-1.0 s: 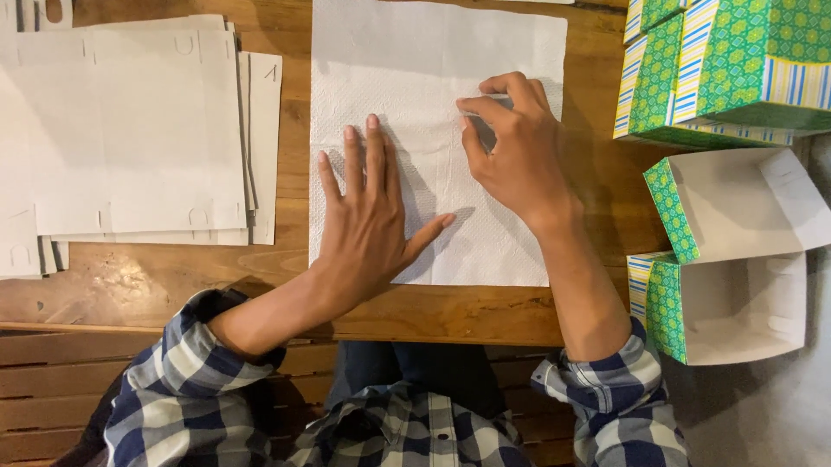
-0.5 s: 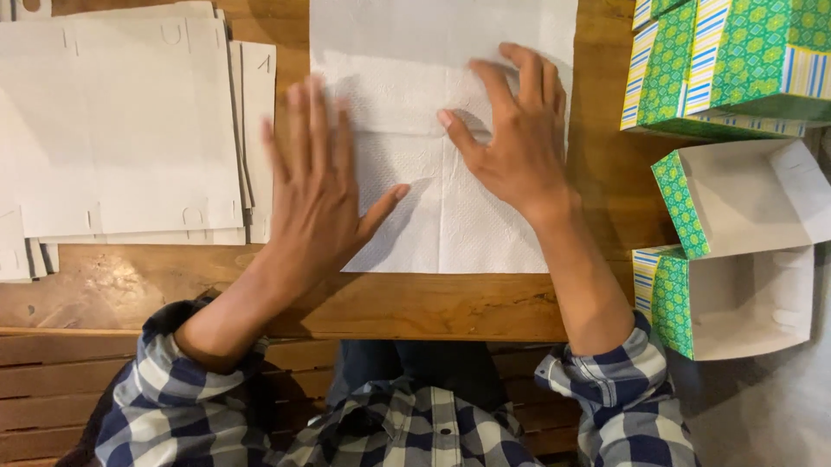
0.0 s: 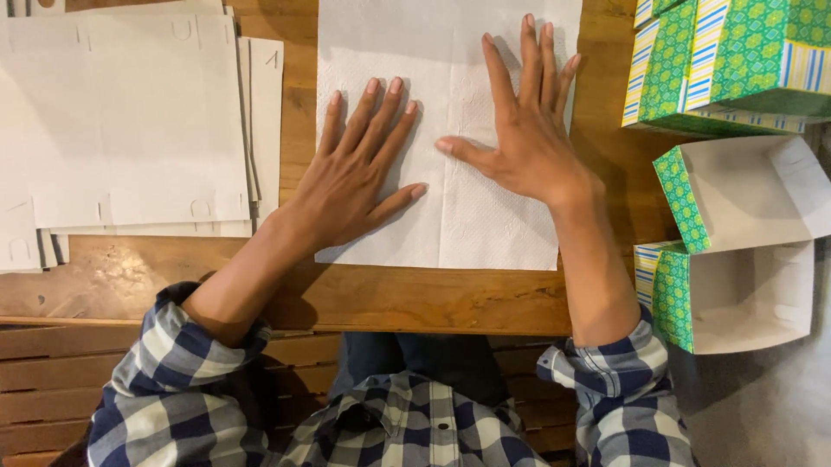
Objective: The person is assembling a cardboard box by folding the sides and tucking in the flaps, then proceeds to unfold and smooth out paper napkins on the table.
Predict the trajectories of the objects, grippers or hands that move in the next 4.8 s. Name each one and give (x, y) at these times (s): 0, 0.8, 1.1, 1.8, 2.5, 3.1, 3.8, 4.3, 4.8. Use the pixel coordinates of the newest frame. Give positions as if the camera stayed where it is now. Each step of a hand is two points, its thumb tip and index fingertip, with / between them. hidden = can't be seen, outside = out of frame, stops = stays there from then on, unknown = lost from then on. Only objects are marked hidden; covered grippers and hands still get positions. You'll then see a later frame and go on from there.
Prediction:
white paper napkin: (445, 127) (442, 131) (438, 132) (426, 133) (412, 127) (409, 127) (439, 178) (449, 241) (446, 251)
left hand: (427, 188)/(418, 103) (424, 190)/(415, 104) (421, 190)/(419, 111) (408, 193)/(407, 112) (406, 170)/(362, 78) (429, 195)/(401, 95) (458, 275)/(441, 169) (397, 376)/(382, 315) (361, 366)/(363, 364)
right hand: (437, 142)/(488, 35) (418, 199)/(462, 52) (444, 131)/(519, 26) (543, 134)/(559, 41) (447, 123)/(466, 55) (450, 126)/(467, 56) (452, 268)/(467, 209) (482, 328)/(485, 289) (477, 364)/(487, 346)

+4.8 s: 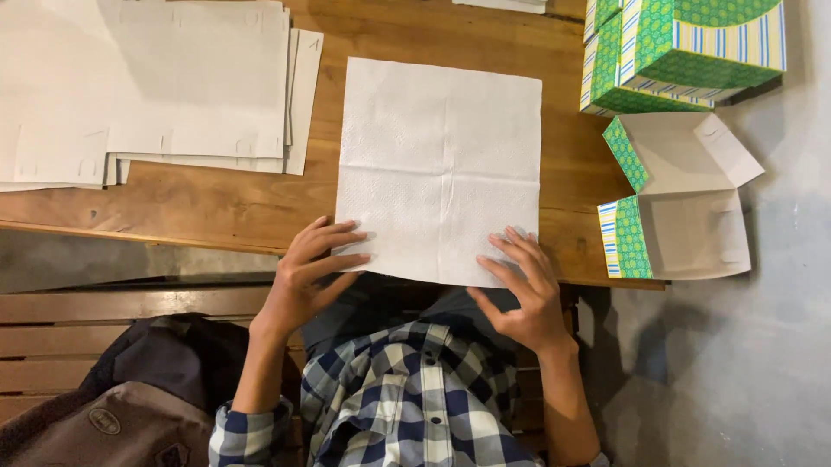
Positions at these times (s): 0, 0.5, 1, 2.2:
white paper napkin: (441, 173) (428, 175) (435, 146) (433, 136)
left hand: (366, 269)/(369, 263) (338, 259)/(340, 254) (346, 133)/(333, 96) (429, 120)/(425, 100)
right hand: (466, 287)/(474, 261) (494, 262)/(495, 259) (517, 154)/(518, 155) (411, 181)/(430, 136)

